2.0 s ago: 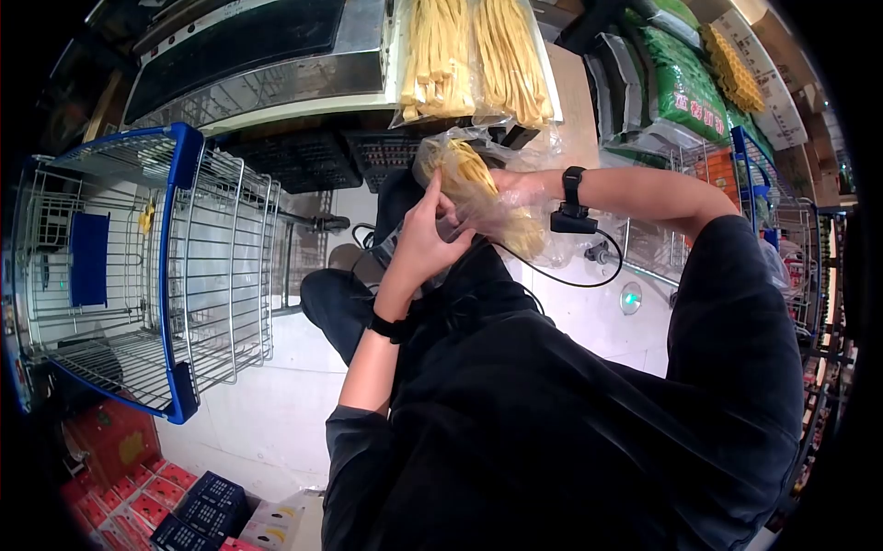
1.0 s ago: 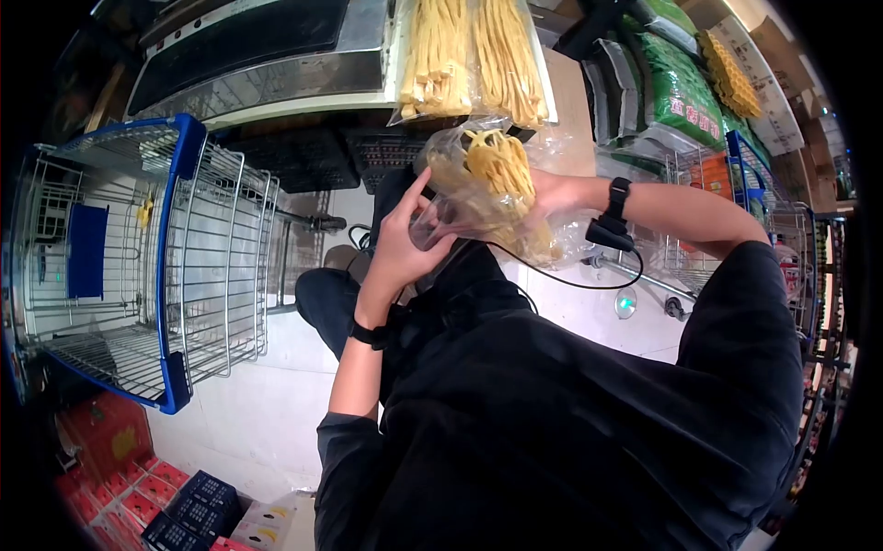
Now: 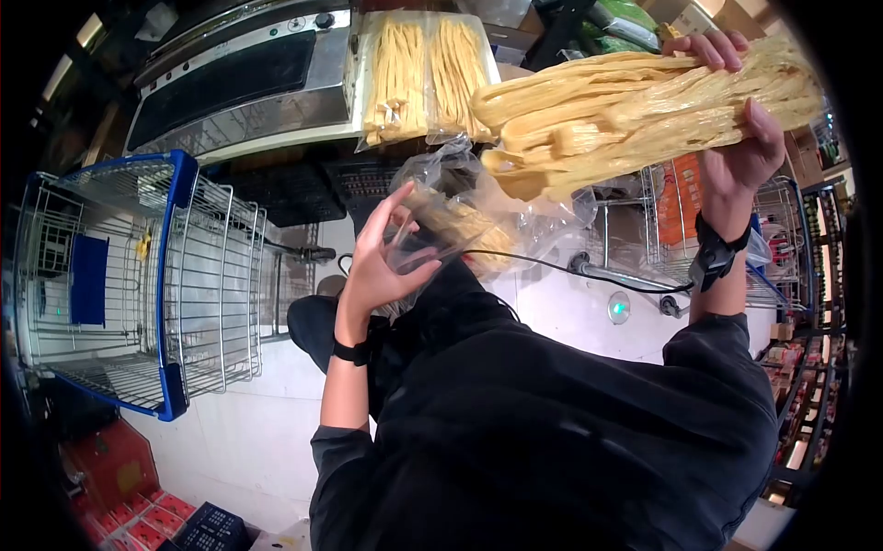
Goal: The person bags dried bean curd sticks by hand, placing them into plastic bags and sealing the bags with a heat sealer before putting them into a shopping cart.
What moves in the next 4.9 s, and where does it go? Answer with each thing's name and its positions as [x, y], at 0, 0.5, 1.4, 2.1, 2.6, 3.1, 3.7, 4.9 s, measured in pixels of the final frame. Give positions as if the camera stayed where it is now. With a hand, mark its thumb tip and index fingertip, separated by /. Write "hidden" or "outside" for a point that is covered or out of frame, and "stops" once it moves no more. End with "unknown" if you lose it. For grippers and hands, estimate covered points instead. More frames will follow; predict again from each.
bundle of dried bean curd sticks: [642, 118] [622, 137] [612, 174] [604, 182] [591, 170] [540, 138] [515, 124] [541, 183]
narrow clear plastic bag: [414, 245] [416, 243] [414, 244] [417, 251] [370, 263] [376, 260] [368, 264] [379, 260]
left hand: [432, 258]/[418, 181] [435, 264]/[409, 181] [437, 260]/[406, 181] [442, 264]/[421, 190] [454, 264]/[434, 193] [469, 259]/[436, 187] [476, 247]/[433, 190] [491, 275]/[458, 180]
right hand: [764, 120]/[737, 42] [719, 151]/[717, 76] [690, 187]/[695, 120] [658, 180]/[645, 101] [618, 156]/[602, 89] [539, 109]/[532, 68] [480, 139]/[477, 84] [545, 181]/[532, 127]

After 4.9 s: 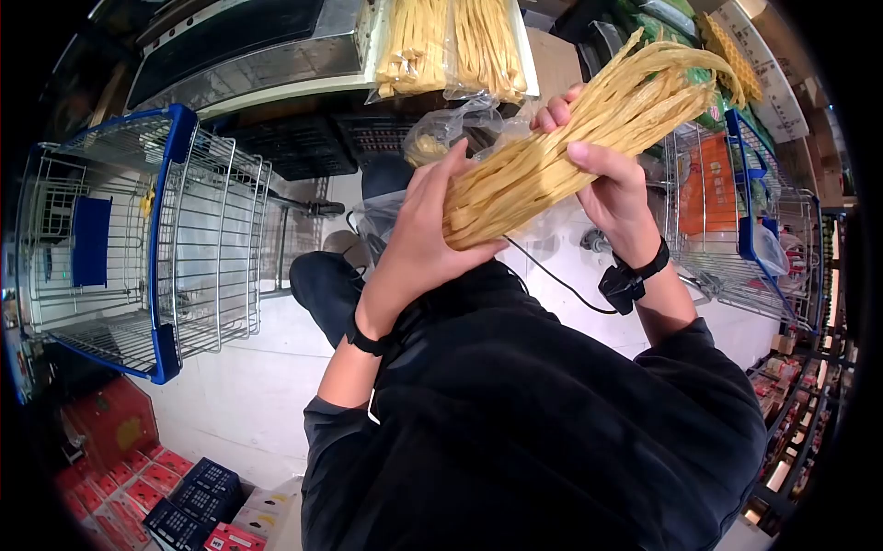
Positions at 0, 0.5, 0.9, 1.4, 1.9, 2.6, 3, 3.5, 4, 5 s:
bundle of dried bean curd sticks: [568, 152] [565, 156] [568, 157] [567, 149] [562, 149] [559, 119] [548, 77] [351, 89] [347, 130] [367, 166]
narrow clear plastic bag: [382, 220] [380, 221] [383, 213] [380, 197] [383, 211] [391, 221] [390, 234] [428, 223] [429, 226] [398, 188]
left hand: [505, 245]/[476, 139] [512, 236]/[471, 153] [476, 223]/[450, 197] [450, 209]/[441, 210] [461, 193]/[454, 193] [484, 176]/[475, 178] [519, 189]/[451, 110] [431, 179]/[360, 99] [384, 198]/[366, 120] [235, 141]/[281, 63]
right hand: [574, 150]/[563, 89] [564, 164]/[557, 100] [564, 164]/[557, 100] [555, 169]/[554, 102] [494, 200]/[501, 128] [498, 206]/[484, 130] [502, 99]/[503, 68] [516, 57]/[428, 48] [446, 145]/[435, 124] [435, 41]/[443, 40]

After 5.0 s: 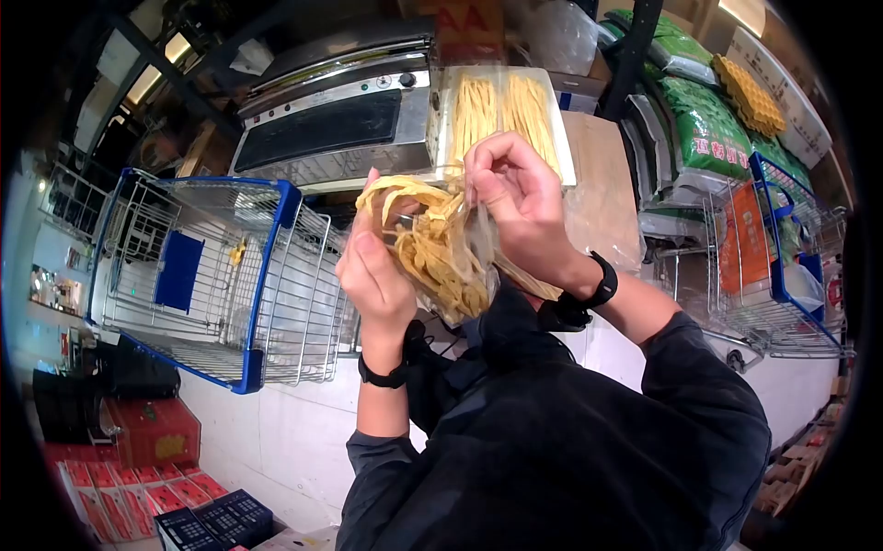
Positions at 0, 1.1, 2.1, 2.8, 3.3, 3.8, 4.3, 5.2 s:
bundle of dried bean curd sticks: [435, 248] [469, 273] [442, 312] [436, 320] [429, 325] [426, 331] [450, 328] [439, 356]
narrow clear plastic bag: [453, 262] [477, 269] [444, 315] [437, 315] [429, 320] [428, 326] [450, 326] [440, 348]
left hand: [359, 226]/[380, 177] [460, 267]/[433, 271] [408, 275]/[413, 282] [403, 317]/[380, 279] [386, 313]/[396, 289] [396, 319]/[394, 296] [422, 348]/[368, 328] [430, 391]/[399, 382]
right hand: [471, 171]/[475, 169] [503, 218]/[510, 218] [461, 252]/[462, 248] [460, 252]/[461, 247] [460, 260]/[461, 255] [457, 270]/[458, 268] [469, 269]/[473, 267] [470, 302]/[472, 301]

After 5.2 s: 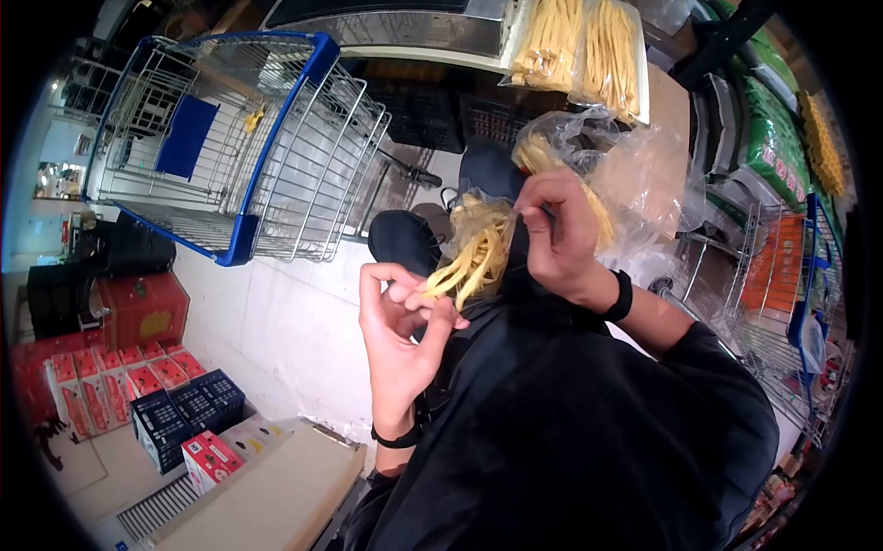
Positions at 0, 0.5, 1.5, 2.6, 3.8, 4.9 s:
bundle of dried bean curd sticks: [473, 255] [469, 247] [453, 249] [445, 243] [415, 152] [441, 141]
narrow clear plastic bag: [477, 245] [464, 224] [449, 246] [445, 243] [402, 144] [430, 120]
left hand: [450, 296]/[417, 277] [474, 287]/[435, 269] [462, 282]/[424, 269] [452, 273]/[417, 272] [295, 144]/[262, 147] [289, 94]/[258, 103]
right hand: [525, 200]/[530, 199] [504, 269]/[467, 254] [488, 245]/[463, 243] [463, 229]/[436, 217] [442, 73]/[409, 34] [455, 39]/[448, 37]

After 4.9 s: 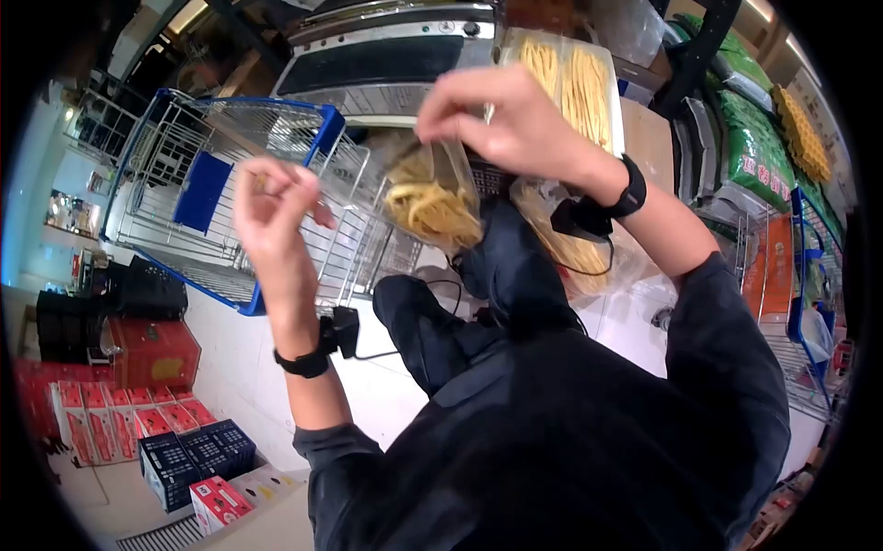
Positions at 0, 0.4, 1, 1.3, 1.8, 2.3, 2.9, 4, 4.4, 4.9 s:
bundle of dried bean curd sticks: [430, 209] [433, 226] [460, 176] [507, 181] [510, 222] [469, 176] [449, 147] [414, 117] [361, 108] [164, 122]
narrow clear plastic bag: [421, 193] [425, 208] [463, 166] [499, 167] [507, 201] [467, 161] [442, 133] [404, 91] [337, 79] [140, 118]
left hand: [311, 173]/[287, 179] [267, 160]/[268, 132] [387, 30]/[392, 24] [352, 89]/[361, 85] [350, 121]/[365, 116] [370, 135]/[390, 141] [433, 130]/[423, 110] [391, 80]/[367, 22] [470, 230]/[409, 144] [347, 221]/[229, 188]
right hand: [436, 124]/[431, 124] [410, 126]/[410, 128] [451, 85]/[442, 59] [428, 106]/[439, 99] [447, 123]/[477, 122] [455, 129]/[473, 133] [429, 79]/[446, 84] [452, 182]/[444, 114] [356, 139]/[345, 64] [186, 268]/[182, 112]

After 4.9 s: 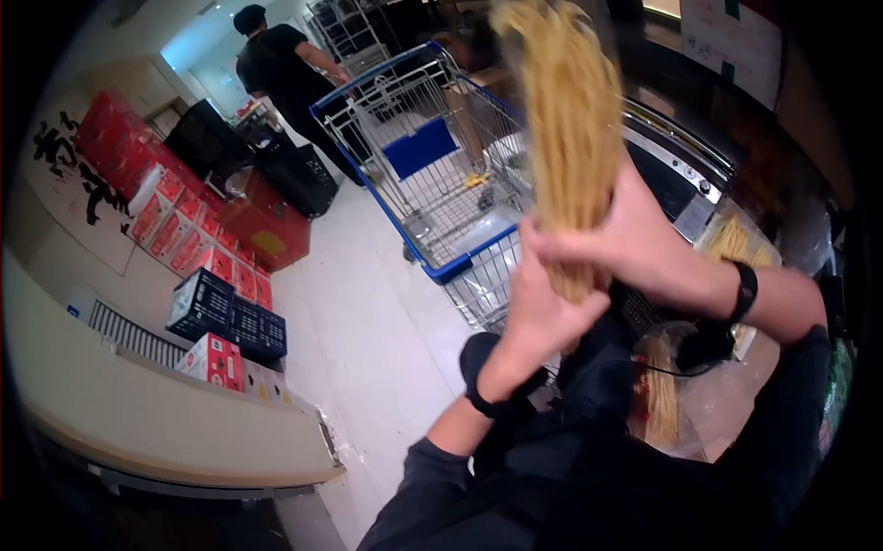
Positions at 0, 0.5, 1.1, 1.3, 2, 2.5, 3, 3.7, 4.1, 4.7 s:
bundle of dried bean curd sticks: [573, 138] [432, 168] [395, 180] [393, 182] [400, 188] stops
narrow clear plastic bag: [571, 124] [433, 165] [396, 180] stops
clear bag of bean curd sticks: [756, 259] [756, 259] [756, 259] [756, 259] [756, 259] [756, 259] [756, 259] [756, 259] [746, 296] [808, 176]

